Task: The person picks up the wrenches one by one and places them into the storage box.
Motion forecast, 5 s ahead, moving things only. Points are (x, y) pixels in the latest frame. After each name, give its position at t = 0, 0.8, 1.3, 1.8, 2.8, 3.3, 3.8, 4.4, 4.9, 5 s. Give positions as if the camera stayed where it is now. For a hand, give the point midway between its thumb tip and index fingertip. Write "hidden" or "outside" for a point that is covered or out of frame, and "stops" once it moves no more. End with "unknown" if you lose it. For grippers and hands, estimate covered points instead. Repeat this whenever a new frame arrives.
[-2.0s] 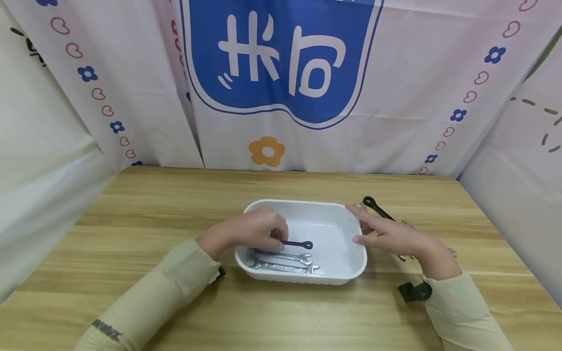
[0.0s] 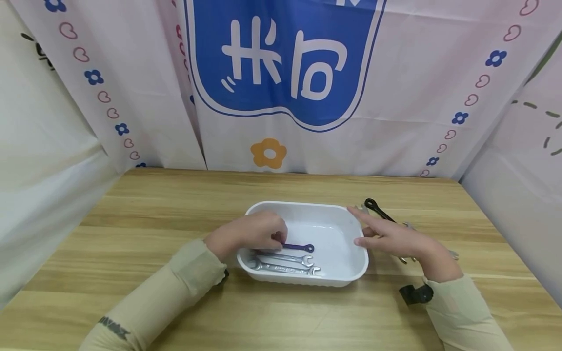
left hand: (274, 248) (260, 222) (251, 226) (253, 231) (246, 232) stops
right hand: (343, 223) (343, 223) (343, 223) (343, 223) (336, 223) (360, 219) (401, 226) (409, 233) stops

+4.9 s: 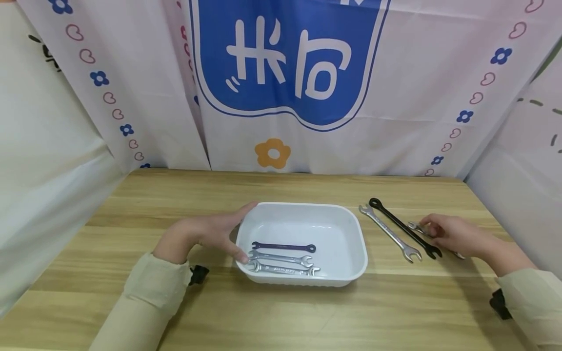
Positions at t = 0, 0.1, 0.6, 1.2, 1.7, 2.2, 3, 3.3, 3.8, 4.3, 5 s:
small silver wrench: (436, 240) (435, 240) (435, 238) (436, 238) (435, 235) (416, 227) (378, 217) (352, 217) (325, 224) (318, 232) (314, 238)
right hand: (416, 233) (416, 233) (417, 237) (420, 237) (416, 234) (400, 226) (361, 217) (339, 219) (311, 225) (303, 232) (302, 239)

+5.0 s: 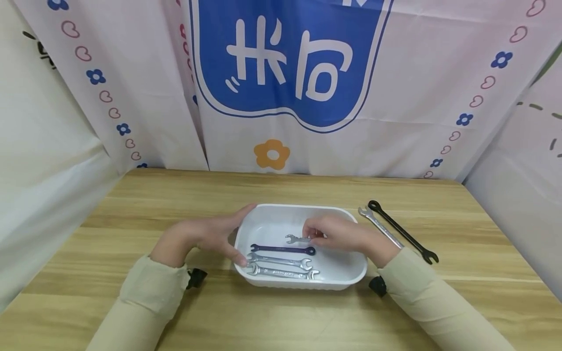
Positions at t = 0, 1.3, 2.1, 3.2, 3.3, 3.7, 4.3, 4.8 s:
right hand: (302, 241) (302, 244) (303, 242) (365, 207) (371, 205) (381, 206) (385, 220) (389, 230)

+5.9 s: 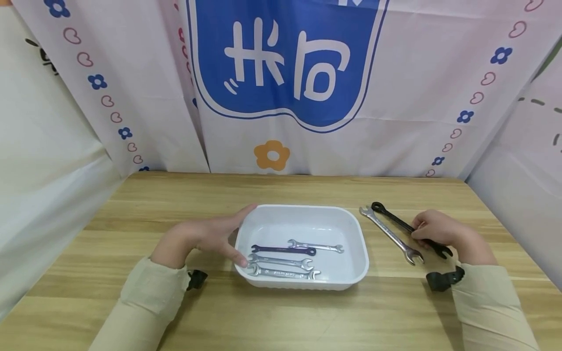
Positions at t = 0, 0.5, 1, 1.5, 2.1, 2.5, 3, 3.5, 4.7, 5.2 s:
large black wrench: (410, 229) (410, 225) (404, 218) (399, 213) (380, 215) (363, 223) (343, 231) (325, 235) (300, 238) (300, 238)
right hand: (404, 236) (400, 230) (396, 223) (393, 219) (377, 222) (362, 229) (343, 236) (327, 239) (299, 241) (298, 241)

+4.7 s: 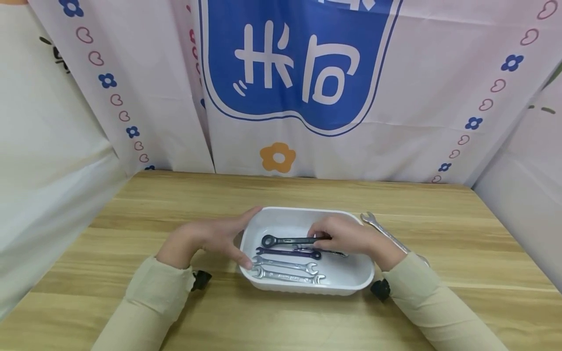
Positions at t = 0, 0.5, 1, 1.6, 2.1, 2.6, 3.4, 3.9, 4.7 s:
right hand: (304, 243) (303, 244) (305, 248) (314, 242) (333, 234) (366, 216) (377, 224) (378, 234) (388, 246)

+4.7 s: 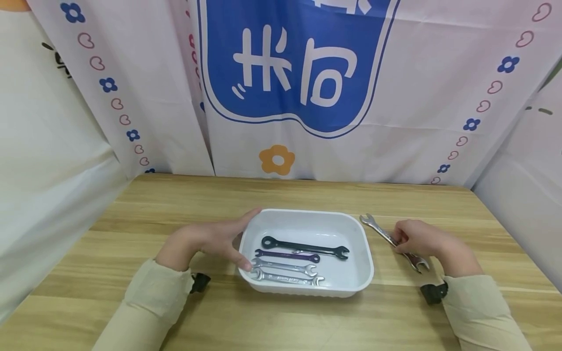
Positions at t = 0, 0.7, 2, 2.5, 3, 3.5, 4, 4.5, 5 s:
large silver wrench: (394, 243) (395, 245) (402, 243) (404, 241) (403, 230) (398, 223) (377, 221) (345, 224) (324, 226)
right hand: (387, 248) (393, 252) (398, 251) (401, 250) (396, 241) (390, 231) (371, 230) (341, 230) (322, 231)

